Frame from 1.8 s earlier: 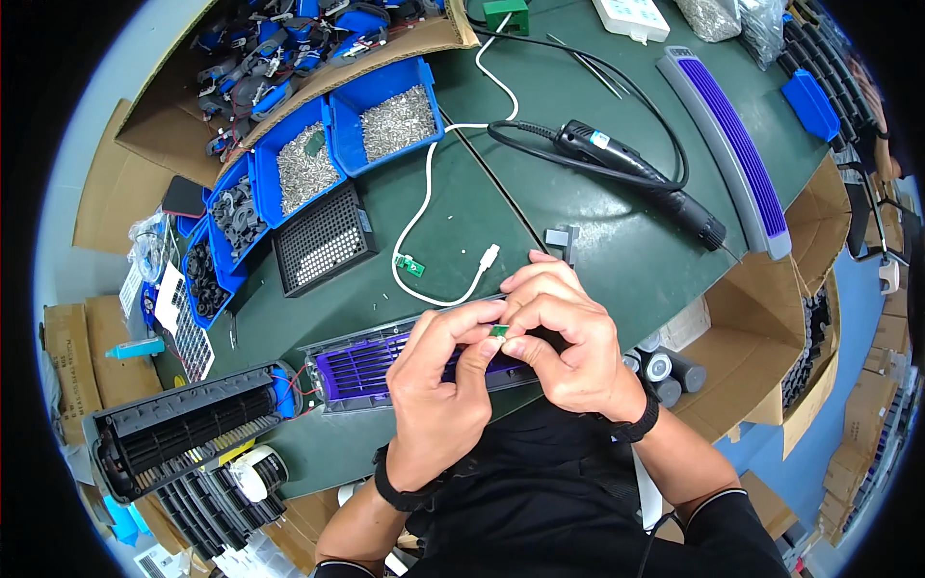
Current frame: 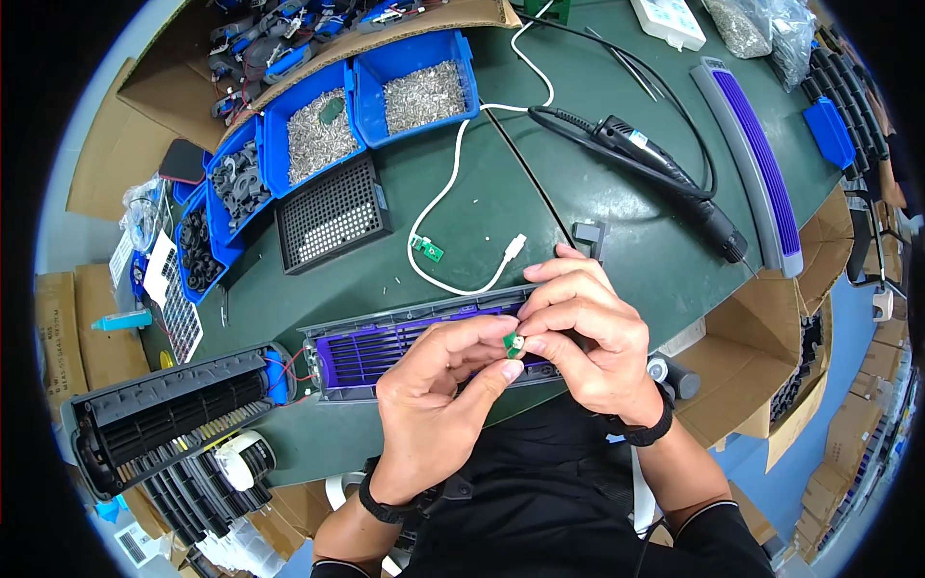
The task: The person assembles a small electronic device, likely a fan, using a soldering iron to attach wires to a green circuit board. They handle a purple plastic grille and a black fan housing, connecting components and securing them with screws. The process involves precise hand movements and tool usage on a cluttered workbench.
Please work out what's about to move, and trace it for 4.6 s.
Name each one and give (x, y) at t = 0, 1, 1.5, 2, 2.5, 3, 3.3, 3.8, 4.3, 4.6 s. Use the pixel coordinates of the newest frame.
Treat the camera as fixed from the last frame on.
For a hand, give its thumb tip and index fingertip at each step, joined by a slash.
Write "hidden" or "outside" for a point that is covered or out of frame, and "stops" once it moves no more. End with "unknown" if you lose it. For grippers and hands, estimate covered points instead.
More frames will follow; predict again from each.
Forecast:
small green circuit board with wires: (513, 345) (497, 335) (502, 325) (556, 348) (556, 352) (563, 343) (562, 343) (564, 339) (554, 337) (540, 334)
white USB cable: (458, 152) (458, 152) (457, 143) (537, 153) (510, 181) (535, 160) (540, 147) (553, 146) (528, 132) (500, 140)
left hand: (514, 369)/(504, 316) (511, 349)/(498, 313) (507, 346)/(504, 299) (548, 368)/(534, 304) (559, 363)/(542, 297) (566, 348)/(553, 290) (576, 349)/(557, 290) (574, 351)/(563, 310) (542, 346)/(546, 319) (527, 340)/(532, 316)
right hand: (523, 341)/(525, 335) (550, 304)/(540, 294) (533, 254)/(523, 245) (597, 333)/(599, 315) (573, 343)/(584, 330) (590, 329)/(596, 323) (599, 326)/(606, 316) (599, 332)/(608, 327) (660, 220)/(672, 219) (622, 204)/(634, 198)

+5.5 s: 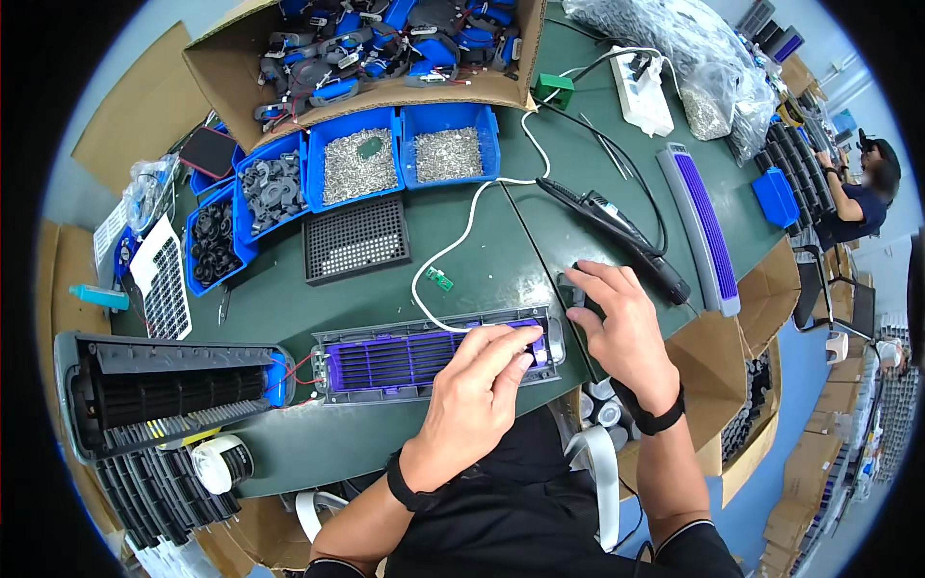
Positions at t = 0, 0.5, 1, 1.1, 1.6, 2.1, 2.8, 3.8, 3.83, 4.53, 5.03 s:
small green circuit board: (439, 279) (442, 282) (433, 356) (432, 374) (424, 476) (411, 498) (410, 511) (397, 525) (397, 525) (399, 506) (408, 498)
left hand: (524, 360)/(537, 328) (430, 287)/(447, 254) (453, 315)/(461, 272) (457, 369)/(461, 324) (417, 491)/(397, 487) (405, 507)/(383, 506) (403, 514)/(377, 520) (395, 529)/(380, 514) (396, 529)/(382, 515) (398, 527)/(379, 509) (396, 516)/(385, 510)
right hand: (578, 312)/(575, 274) (579, 319)/(576, 279) (585, 338)/(595, 295) (550, 382)/(547, 341) (433, 479)/(411, 465) (420, 502)/(401, 487) (416, 512)/(399, 499) (401, 537)/(402, 532) (401, 537)/(404, 533) (404, 517)/(406, 521) (406, 512)/(402, 510)

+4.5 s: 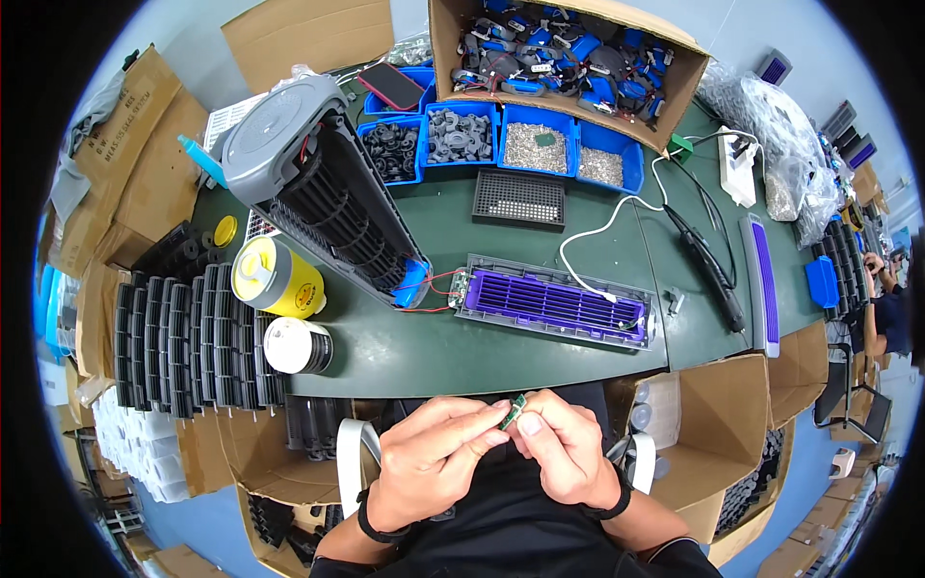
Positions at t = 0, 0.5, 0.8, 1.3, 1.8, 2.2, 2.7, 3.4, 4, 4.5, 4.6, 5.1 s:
left hand: (501, 435)/(502, 404) (502, 424)/(515, 401) (505, 418)/(514, 400) (504, 418)/(510, 395) (489, 408)/(506, 395) (482, 406)/(502, 396) (485, 417)/(505, 400) (489, 415)/(506, 401) (495, 425)/(511, 400) (500, 422)/(513, 398) (500, 420)/(513, 400) (498, 415)/(513, 402)
right hand: (520, 419)/(514, 428) (521, 416)/(513, 417) (521, 418)/(511, 410) (521, 415)/(510, 418) (524, 414)/(505, 426) stops

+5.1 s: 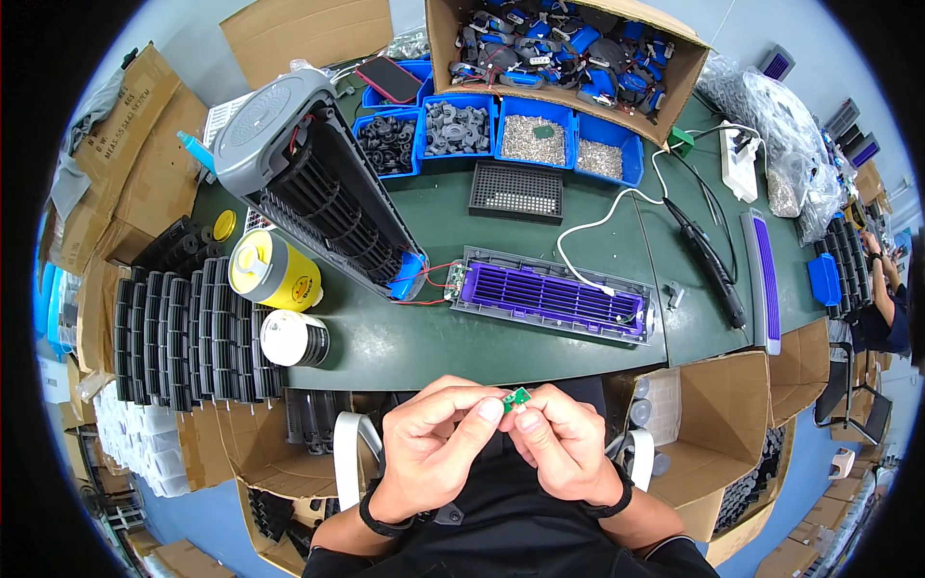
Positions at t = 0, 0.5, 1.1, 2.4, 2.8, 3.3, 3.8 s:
small green circuit board: (516, 399) (513, 396) (514, 394) (531, 427) (471, 457) (181, 122) hidden
left hand: (491, 409)/(506, 396) (497, 414)/(505, 392) (495, 411)/(498, 382) (513, 453)/(521, 432) (437, 484)/(443, 467) (174, 130)/(174, 129) (296, 97)/(294, 97)
right hand: (518, 416)/(501, 422) (516, 413)/(502, 419) (514, 411)/(505, 417) (520, 432)/(536, 432) (472, 475)/(488, 447) (519, 342)/(527, 349) (551, 357)/(563, 357)

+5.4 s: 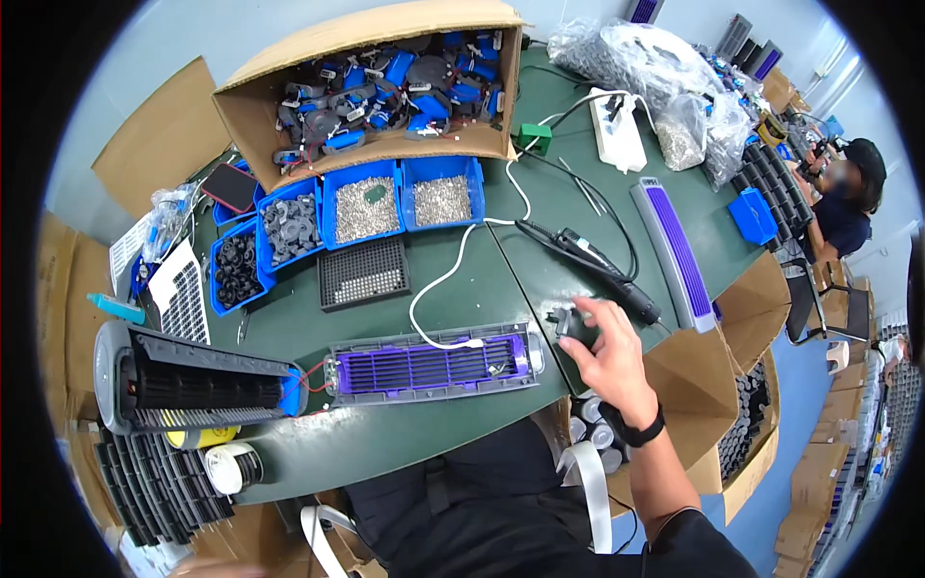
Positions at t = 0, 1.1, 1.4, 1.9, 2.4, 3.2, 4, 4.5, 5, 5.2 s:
small green circuit board with wires: (497, 368) (486, 348) (519, 348) (511, 353) (494, 353) (470, 350) (487, 358) (493, 350) (490, 342) (489, 341)
small gray plastic bracket: (565, 321) (521, 328) (510, 327) (528, 322) (510, 329) (480, 351) (484, 340) (477, 319) stops
left hand: outside/(246, 568) (486, 360)/(485, 322) (511, 366)/(505, 322) (487, 355)/(501, 335) (472, 355)/(482, 335) (463, 361)/(464, 335) (469, 354)/(470, 343) (471, 342)/(469, 330) (469, 353)/(462, 320) (473, 356)/(466, 316)
right hand: (562, 344)/(572, 307) (527, 347)/(526, 323) (522, 348)/(523, 317) (560, 325)/(541, 308) (540, 345)/(535, 318) (507, 378)/(510, 350) (493, 359)/(494, 335) (488, 359)/(500, 319) (495, 343)/(500, 319) (494, 341)/(500, 315)

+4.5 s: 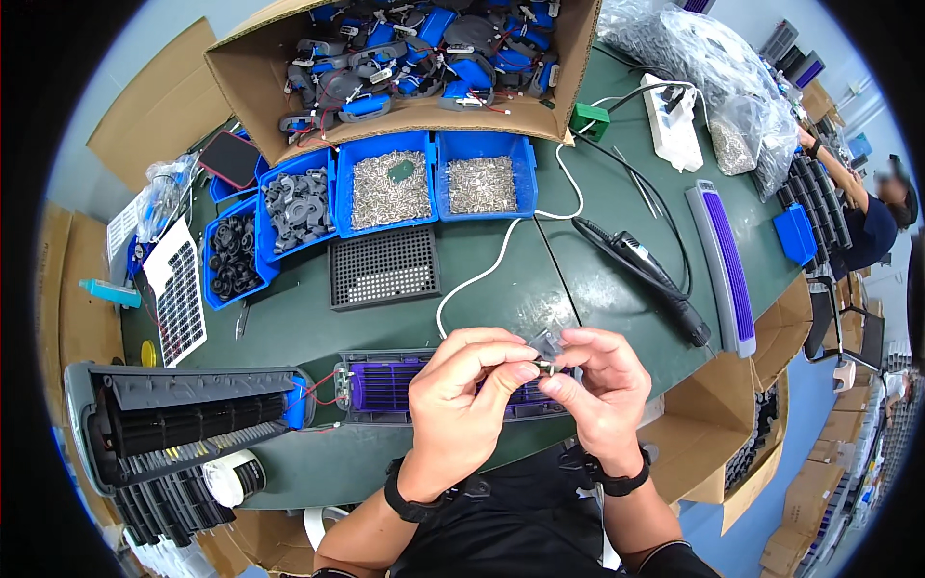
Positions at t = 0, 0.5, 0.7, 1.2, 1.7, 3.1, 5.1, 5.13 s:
small green circuit board with wires: (542, 367) (538, 357) (537, 355) (531, 355) (521, 356) (514, 357) stops
small gray plastic bracket: (546, 347) (540, 348) (540, 348) (522, 355) (504, 356) (502, 360) hidden hidden
black electric screwdriver: (661, 286) (661, 286) (661, 286) (661, 286) (656, 276) (590, 196) (628, 258) (629, 258)
left hand: (527, 364)/(526, 350) (520, 374)/(518, 337) (524, 377)/(522, 331) (527, 376)/(527, 345) (511, 358)/(513, 342) (508, 361)/(509, 353) (499, 349)/(503, 346) (499, 349)/(503, 345)
right hand: (542, 383)/(561, 337) (551, 365)/(560, 338) (550, 362)/(559, 332) (536, 368)/(548, 350) (653, 313)/(672, 285) (662, 179)/(567, 169) (744, 201)/(646, 192) (746, 201)/(647, 192)

